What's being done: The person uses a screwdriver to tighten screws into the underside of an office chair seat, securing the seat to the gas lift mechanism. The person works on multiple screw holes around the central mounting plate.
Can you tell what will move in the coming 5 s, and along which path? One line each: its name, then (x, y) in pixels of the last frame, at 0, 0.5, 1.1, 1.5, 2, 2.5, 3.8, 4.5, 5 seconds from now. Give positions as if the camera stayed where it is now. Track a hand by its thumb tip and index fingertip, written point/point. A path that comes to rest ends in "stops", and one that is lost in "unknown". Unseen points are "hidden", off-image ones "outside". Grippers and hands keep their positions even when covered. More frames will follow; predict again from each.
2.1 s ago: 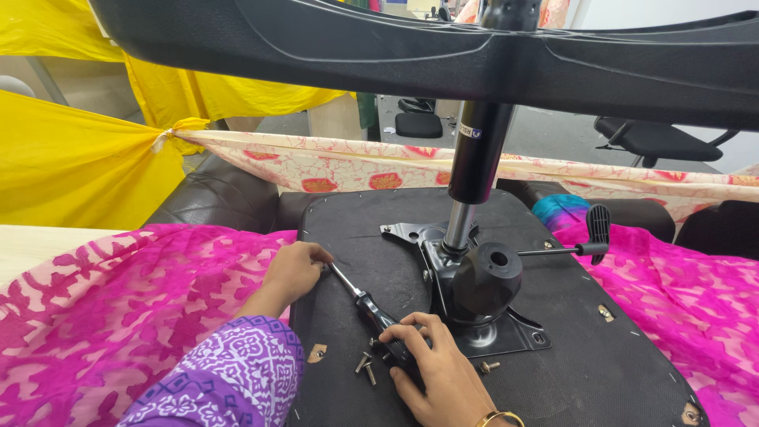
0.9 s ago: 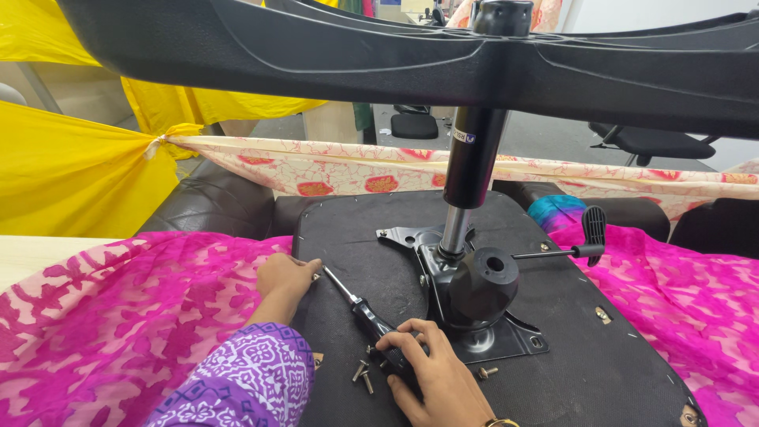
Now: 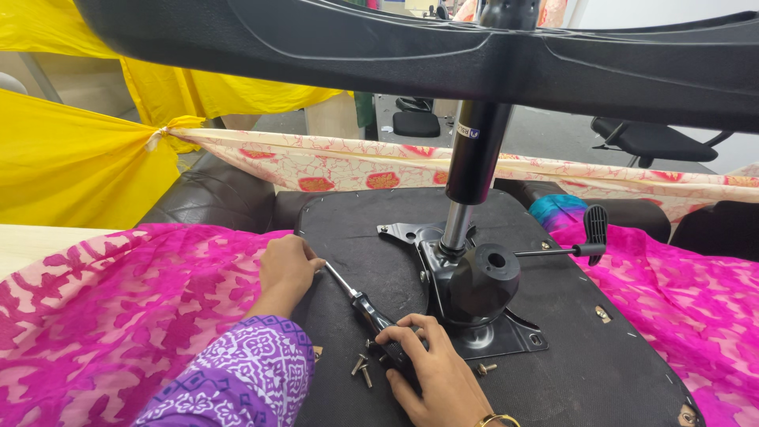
black-handled screwdriver: (372, 317) (373, 317) (379, 312) (400, 304) (394, 308) (389, 315) (378, 337) (370, 317) (371, 332)
bunch of silver screws: (362, 368) (362, 368) (380, 355) (393, 346) (389, 345) hidden (357, 342) (353, 341) (343, 350)
silver screw: (486, 368) (486, 368) (486, 368) hidden hidden hidden hidden (375, 347) hidden
left hand: (322, 265)/(311, 261) (326, 269)/(311, 273) (375, 324)/(349, 290) (416, 382)/(379, 303) (389, 351)/(389, 339) (378, 349)/(375, 334) (371, 352)/(351, 311) (361, 373)/(341, 289) (320, 319)/(298, 276)
right hand: (387, 379)/(379, 338) (389, 379)/(380, 337) (399, 353)/(398, 311) (434, 323)/(430, 298) (423, 332)/(428, 304) (406, 350)/(414, 310) (475, 402)/(463, 360) (375, 358)/(370, 336) (397, 400)/(377, 343)

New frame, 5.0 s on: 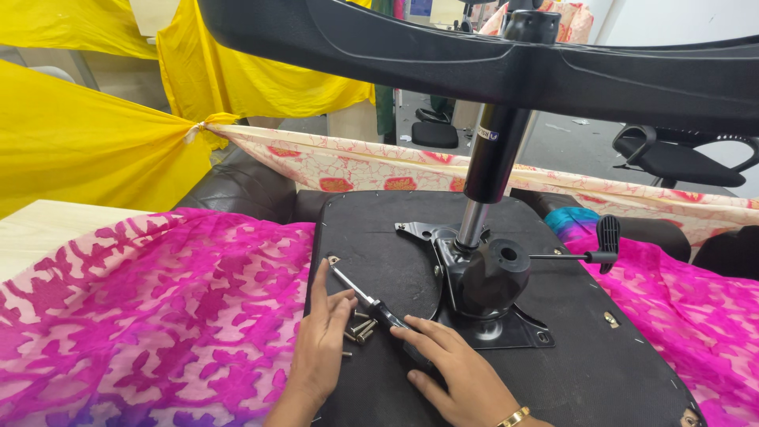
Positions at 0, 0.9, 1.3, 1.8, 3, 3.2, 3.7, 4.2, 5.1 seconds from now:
black-handled screwdriver: (387, 318) (403, 330) (402, 328) (405, 328) (404, 325) (402, 325) (401, 322) (408, 332) (408, 332)
bunch of silver screws: (361, 330) (378, 325) (374, 322) (379, 318) (375, 315) (373, 316) (371, 313) (368, 326) (368, 326)
left hand: (342, 299)/(322, 260) (379, 335)/(366, 285) (381, 333)/(365, 292) (393, 335)/(363, 288) (377, 327)/(375, 309) (382, 329)/(376, 310) (387, 333)/(370, 298) (364, 333)/(335, 304) (355, 326)/(316, 309)
right hand: (409, 380)/(392, 326) (422, 391)/(412, 341) (424, 387)/(415, 341) (428, 385)/(422, 343) (424, 383)/(416, 339) (424, 386)/(417, 341) (428, 387)/(419, 346) (489, 356)/(481, 329) (560, 350)/(565, 327)

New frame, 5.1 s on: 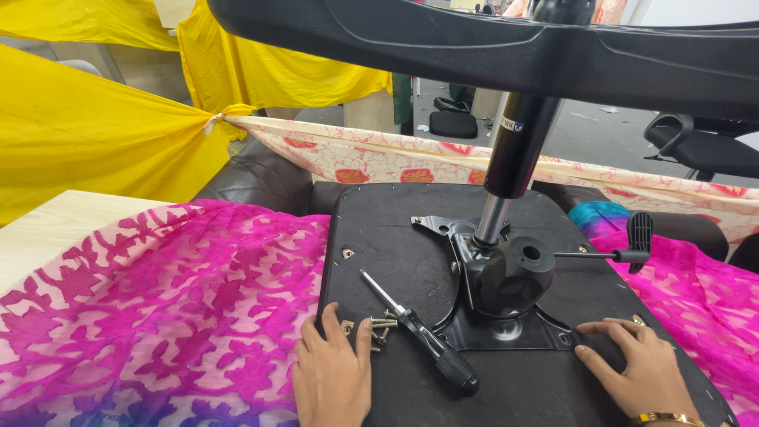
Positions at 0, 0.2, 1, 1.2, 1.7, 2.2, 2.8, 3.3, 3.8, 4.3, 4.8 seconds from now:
office chair seat with gas lift and base: (493, 297) (493, 297) (493, 295) (494, 294) (493, 294) (490, 296) (469, 293) (464, 295) (475, 296) stops
left hand: (366, 322)/(327, 304) (364, 321)/(321, 305) (337, 345)/(298, 368) (337, 347)/(296, 374) (338, 348)/(295, 370) (334, 352)/(295, 372) (308, 309)/(282, 346) (310, 312)/(280, 344) (320, 313)/(289, 334) (393, 323)/(373, 280) (392, 315)/(375, 271)
right hand: (580, 353)/(587, 329) (584, 353)/(600, 326) (616, 331)/(660, 313) (616, 330)/(661, 315) (615, 329)/(661, 319) (618, 332)/(653, 324) (614, 331)/(638, 355) (605, 341)/(635, 339) (606, 338)/(655, 308) (438, 399)/(436, 330) (421, 409)/(411, 350)

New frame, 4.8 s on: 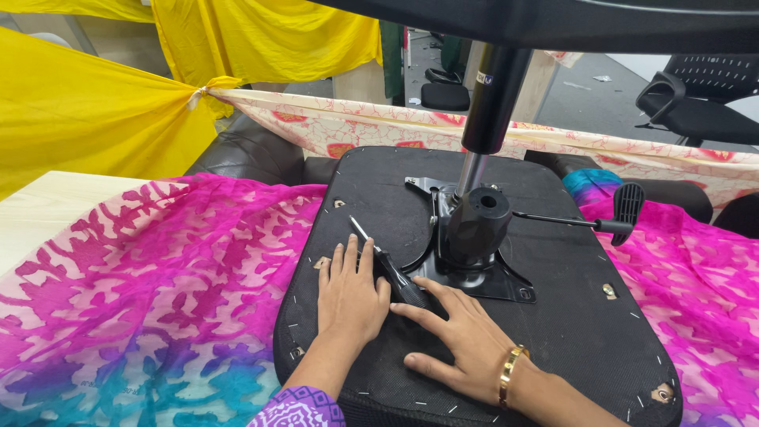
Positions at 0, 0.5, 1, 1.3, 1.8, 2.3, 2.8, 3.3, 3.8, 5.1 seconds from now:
black-handled screwdriver: (393, 273) (410, 289) (470, 291) (550, 315) (591, 292) (614, 295) (620, 285) (651, 253) (708, 233) outside
bunch of silver screws: (344, 268) (344, 268) (344, 268) (344, 268) (344, 268) (483, 318) (466, 332) hidden hidden (644, 292)
silver screw: (608, 289) (608, 289) (608, 289) hidden hidden hidden hidden hidden hidden (600, 274)
left hand: (382, 279)/(365, 239) (382, 279)/(359, 243) (385, 282)/(363, 244) (393, 288)/(381, 276) (382, 262)/(380, 246) (441, 315)/(417, 268) (457, 350)/(445, 318) (521, 351)/(501, 306) (510, 313)/(497, 275) (587, 286)/(579, 274)
right hand: (408, 361)/(398, 309) (425, 324)/(451, 302) (514, 301)/(531, 283) (622, 301)/(628, 286) (654, 264)/(652, 229) (650, 256)/(654, 217) (648, 252)/(656, 215) (627, 231)/(653, 191) (636, 228)/(644, 197) (681, 195)/(696, 158)

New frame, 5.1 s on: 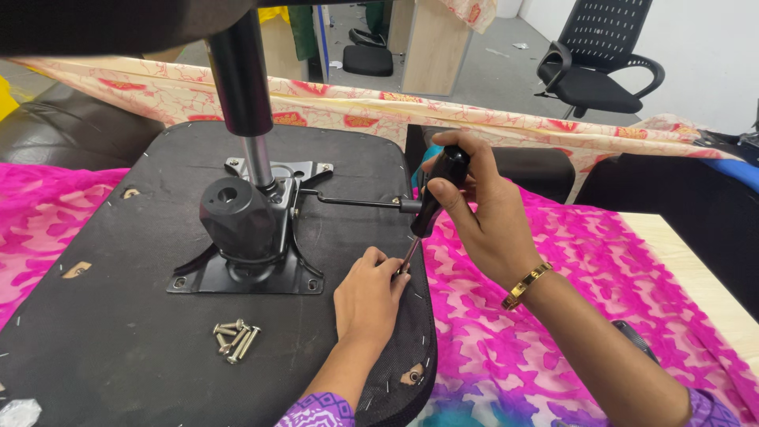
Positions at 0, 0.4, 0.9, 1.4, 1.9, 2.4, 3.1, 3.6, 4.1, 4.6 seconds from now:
right hand: (432, 183)/(441, 139) (431, 187)/(436, 142) (439, 154)/(416, 146) (430, 157)/(423, 146) (464, 153)/(457, 158) (458, 157)/(442, 147) (455, 153)/(436, 149) (465, 155)/(434, 152) (458, 157)/(433, 156) (453, 158)/(431, 152)

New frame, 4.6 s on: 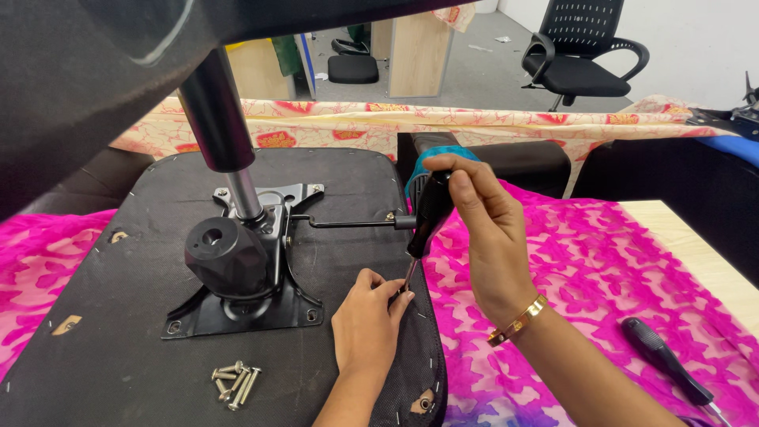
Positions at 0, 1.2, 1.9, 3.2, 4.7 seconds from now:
right hand: (455, 179)/(432, 172) (459, 177)/(431, 167) (434, 185)/(421, 170) (423, 173)/(404, 163) (429, 185)/(419, 167)

